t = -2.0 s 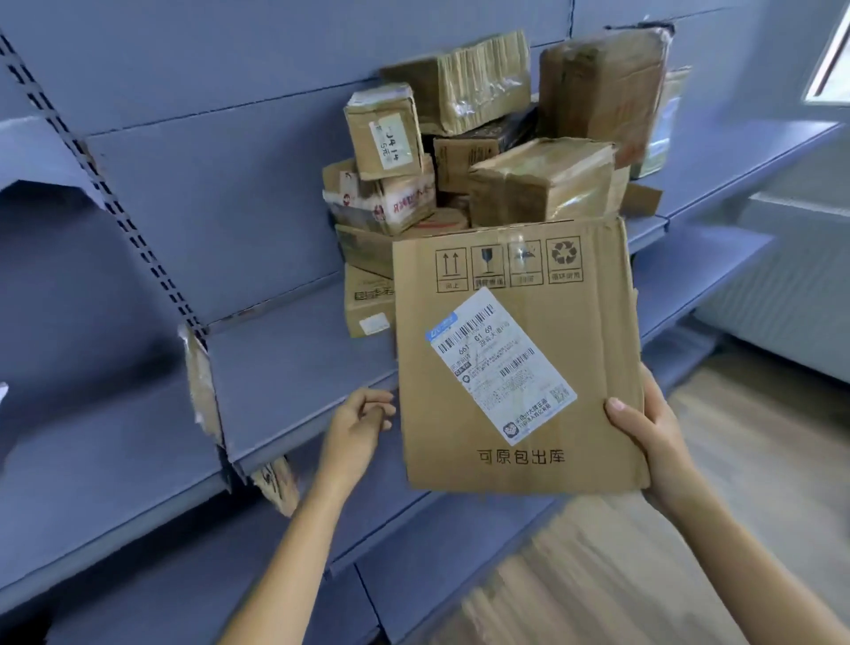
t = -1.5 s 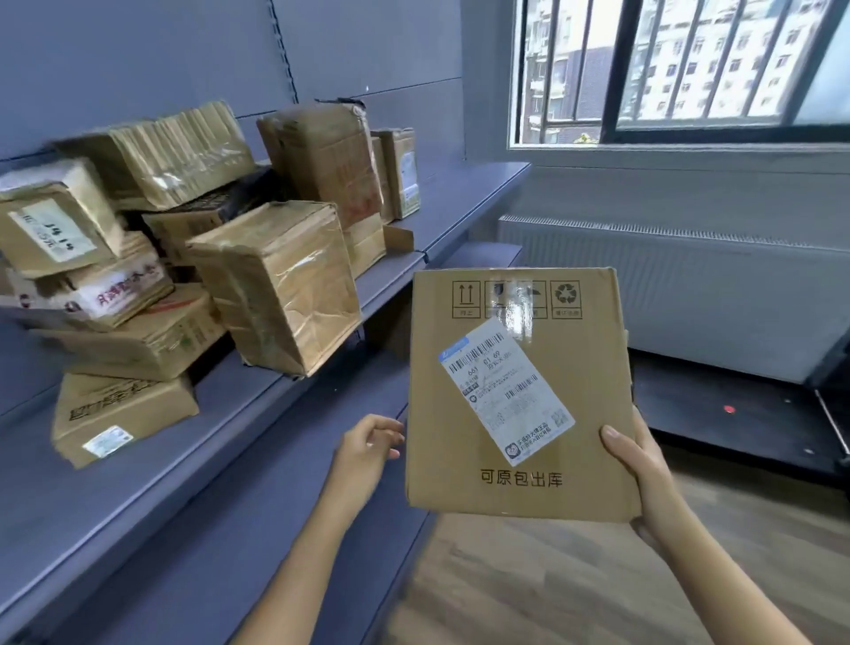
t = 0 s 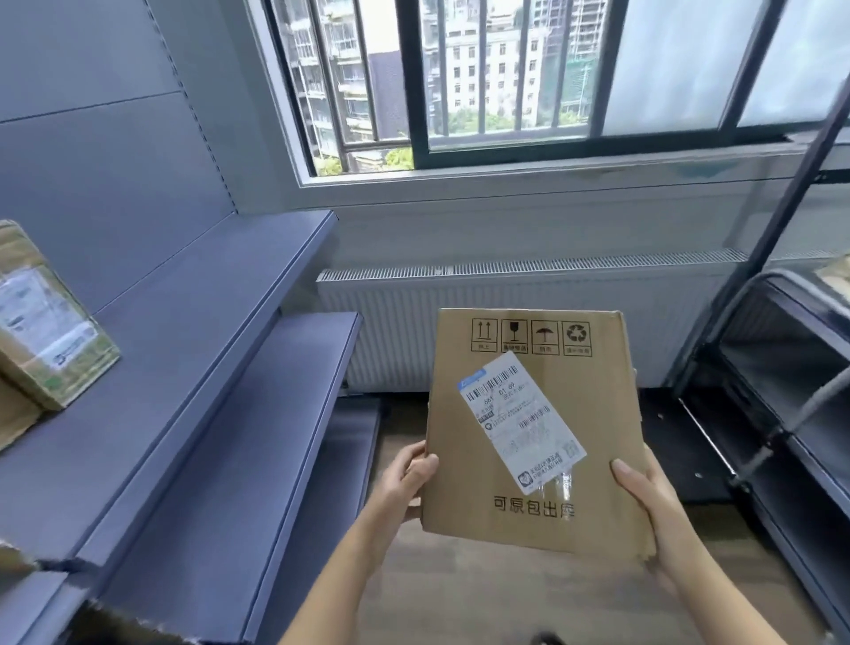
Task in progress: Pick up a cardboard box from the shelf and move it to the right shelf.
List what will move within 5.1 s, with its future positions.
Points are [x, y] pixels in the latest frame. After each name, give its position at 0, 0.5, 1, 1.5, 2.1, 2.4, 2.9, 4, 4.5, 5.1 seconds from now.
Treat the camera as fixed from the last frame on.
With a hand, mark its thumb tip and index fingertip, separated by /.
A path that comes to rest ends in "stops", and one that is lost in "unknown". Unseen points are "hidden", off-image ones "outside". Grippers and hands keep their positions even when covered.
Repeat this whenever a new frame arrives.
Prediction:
large flat cardboard box with handling symbols: [535, 431] [429, 296] [284, 245] [191, 261] [190, 257] [184, 248] [161, 244] [101, 243] [90, 250] [94, 246]
left hand: [439, 459]/[442, 445] [384, 323]/[374, 327] [252, 288]/[233, 291] [207, 322]/[149, 309] [208, 327]/[178, 306] [197, 297]/[129, 275] [117, 242]/[94, 200] [2, 231]/[3, 191] [21, 258]/[10, 197] [6, 248]/outside
right hand: [612, 469]/[601, 434] [477, 298]/[468, 285] [333, 236]/[319, 231] [252, 257]/[227, 226] [253, 279]/[228, 218] [249, 273]/[219, 216] [267, 272]/[222, 278] [184, 272]/[169, 255] [185, 290]/[166, 260] [196, 280]/[169, 259]

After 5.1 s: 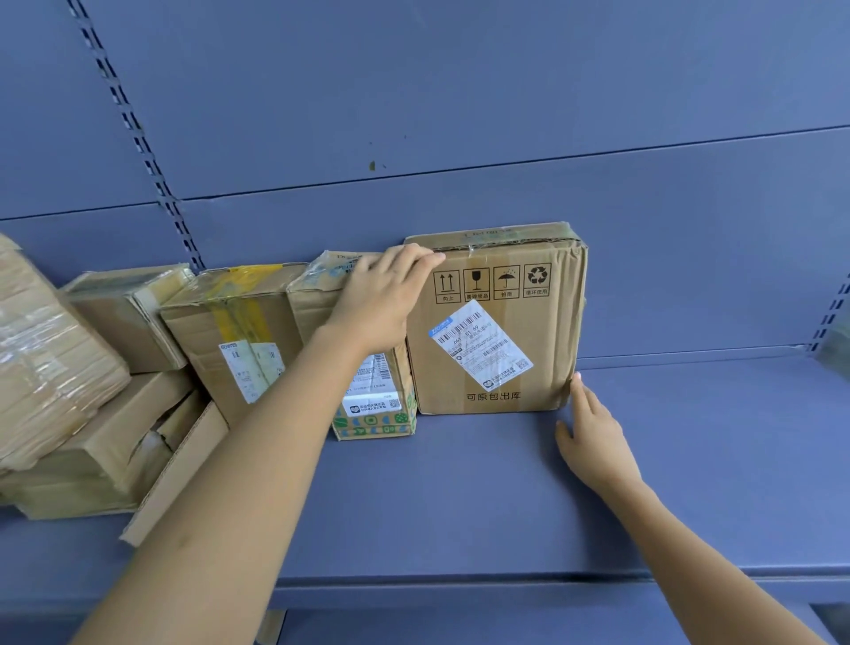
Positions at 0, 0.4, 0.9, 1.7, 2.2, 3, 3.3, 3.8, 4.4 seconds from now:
left hand: [395, 303]/[435, 246] [432, 301]/[436, 240] [308, 526]/[269, 466] outside outside outside outside outside outside
right hand: [567, 424]/[572, 373] [563, 497]/[571, 439] [579, 518]/[565, 464] outside outside outside outside outside outside

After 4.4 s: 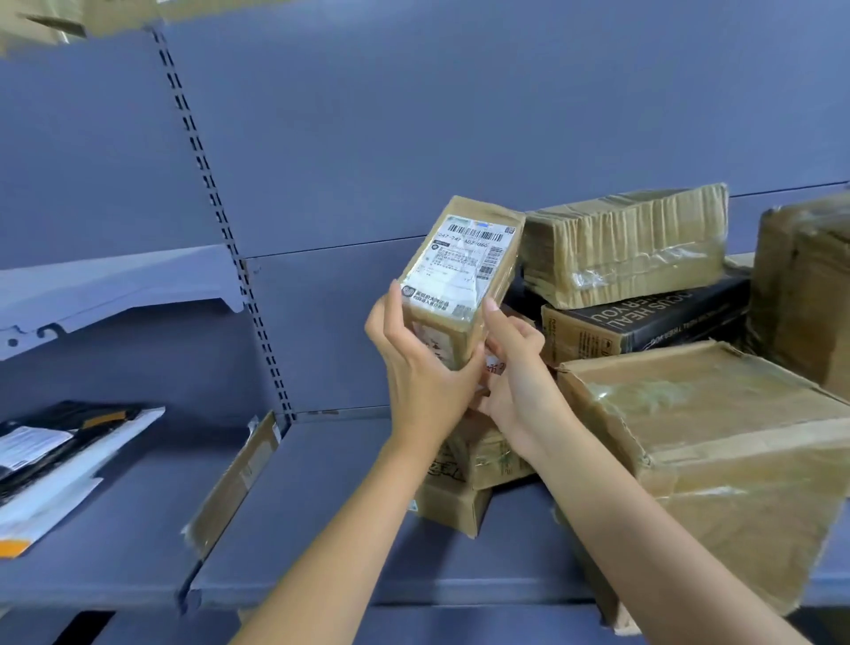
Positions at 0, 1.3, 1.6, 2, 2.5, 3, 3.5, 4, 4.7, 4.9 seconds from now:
small narrow cardboard box with white label: [458, 277] [540, 516] outside outside outside outside outside hidden outside outside
bulky plain cardboard box with clear tape: [711, 465] [711, 465] [711, 465] [787, 515] [681, 453] [726, 456] stops
left hand: [485, 340]/[399, 277] [452, 443]/[467, 405] outside outside [744, 519]/[665, 443] outside outside unknown
right hand: [477, 302]/[489, 313] [602, 596]/[575, 486] outside unknown

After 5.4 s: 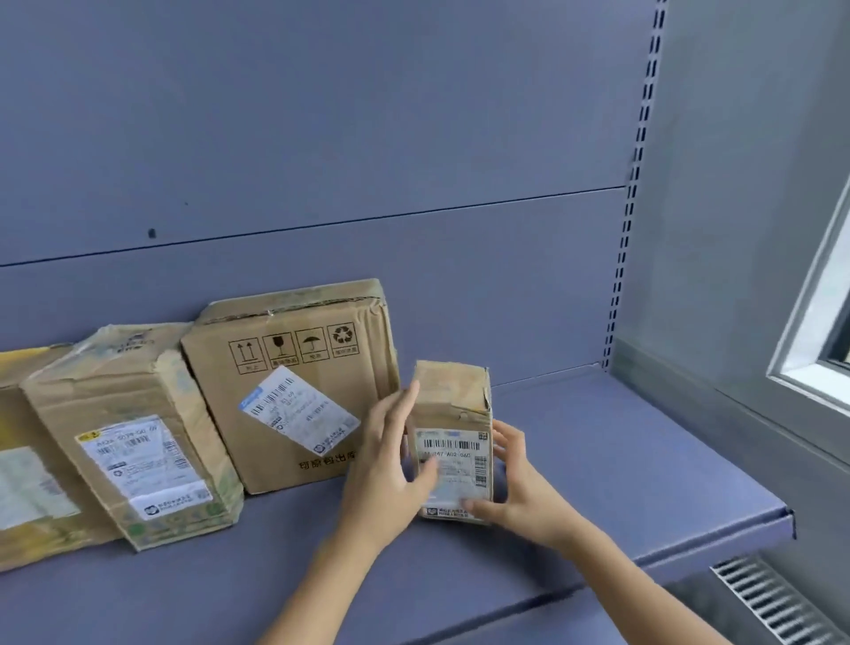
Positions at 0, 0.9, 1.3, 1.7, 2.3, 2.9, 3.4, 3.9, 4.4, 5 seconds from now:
small narrow cardboard box with white label: [452, 442] [434, 384] [429, 385] [427, 386] [439, 387] [411, 417] stops
left hand: [436, 455]/[421, 381] [402, 382]/[412, 336] [403, 391]/[407, 339] [403, 393]/[404, 341] [406, 390]/[400, 328] outside unknown
right hand: [457, 503]/[479, 421] [455, 430]/[457, 391] [460, 432]/[458, 391] [460, 434]/[455, 393] [469, 445]/[497, 399] outside unknown

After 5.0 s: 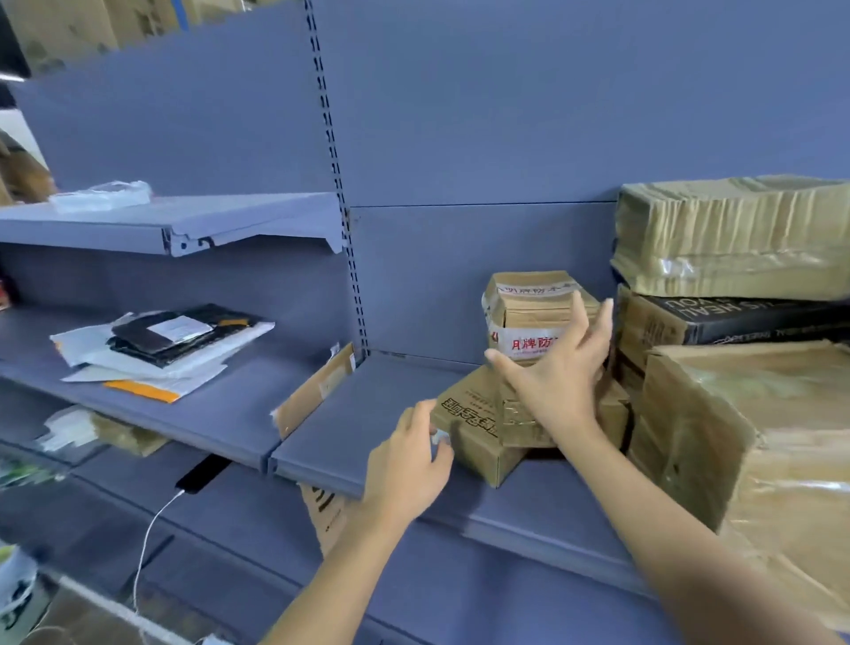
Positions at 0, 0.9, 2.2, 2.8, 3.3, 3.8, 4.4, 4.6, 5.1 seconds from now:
small cardboard box with red-lettered white tape: [534, 317] [495, 299] [364, 371] [489, 408] outside hidden hidden hidden hidden
left hand: [442, 431]/[437, 397] [430, 287]/[441, 295] [324, 324]/[390, 305] [433, 331]/[483, 338] outside unknown
right hand: [485, 349]/[574, 293] [508, 296]/[566, 259] [335, 417]/[475, 369] [482, 486]/[552, 442] unknown

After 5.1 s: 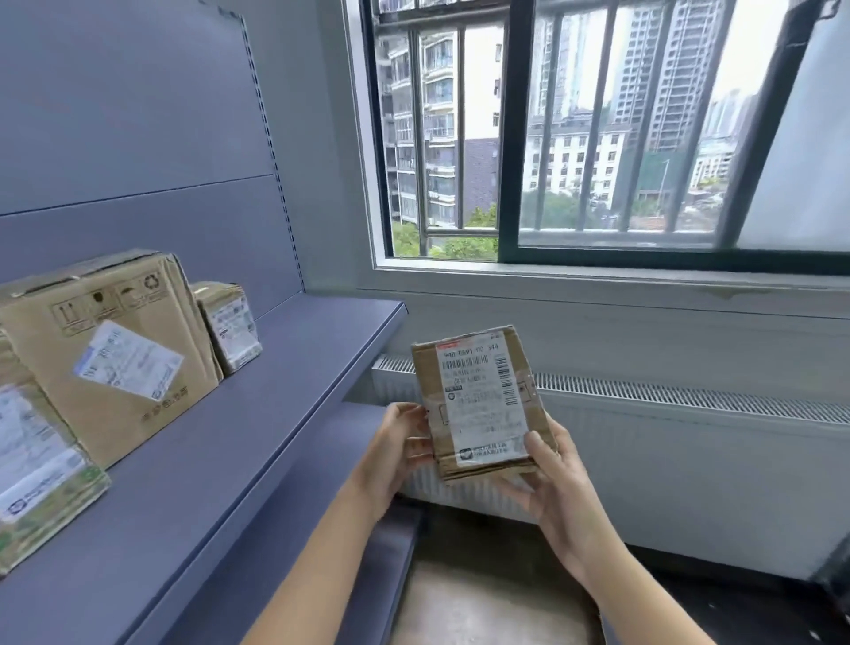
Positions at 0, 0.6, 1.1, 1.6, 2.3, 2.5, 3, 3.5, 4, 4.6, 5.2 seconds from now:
small cardboard box with red-lettered white tape: [481, 403] [384, 325] [327, 307] [288, 314] [253, 317] stops
left hand: [429, 408]/[434, 413] [348, 320]/[324, 287] [318, 292]/[289, 263] [289, 309]/[263, 291] [249, 300]/[225, 282] [250, 301]/[236, 283] [245, 299]/[234, 285] [251, 298]/[233, 280] [255, 297]/[233, 281] [261, 287]/[233, 258] [206, 368]/[145, 339]
right hand: [522, 435]/[521, 406] [418, 329]/[405, 322] [356, 312]/[345, 306] [319, 314]/[309, 302] [288, 320]/[280, 311] [288, 319]/[281, 312] [289, 315]/[269, 302] [285, 301]/[274, 289] [278, 291]/[272, 288] [281, 319]/[278, 292] [218, 371]/[184, 339]

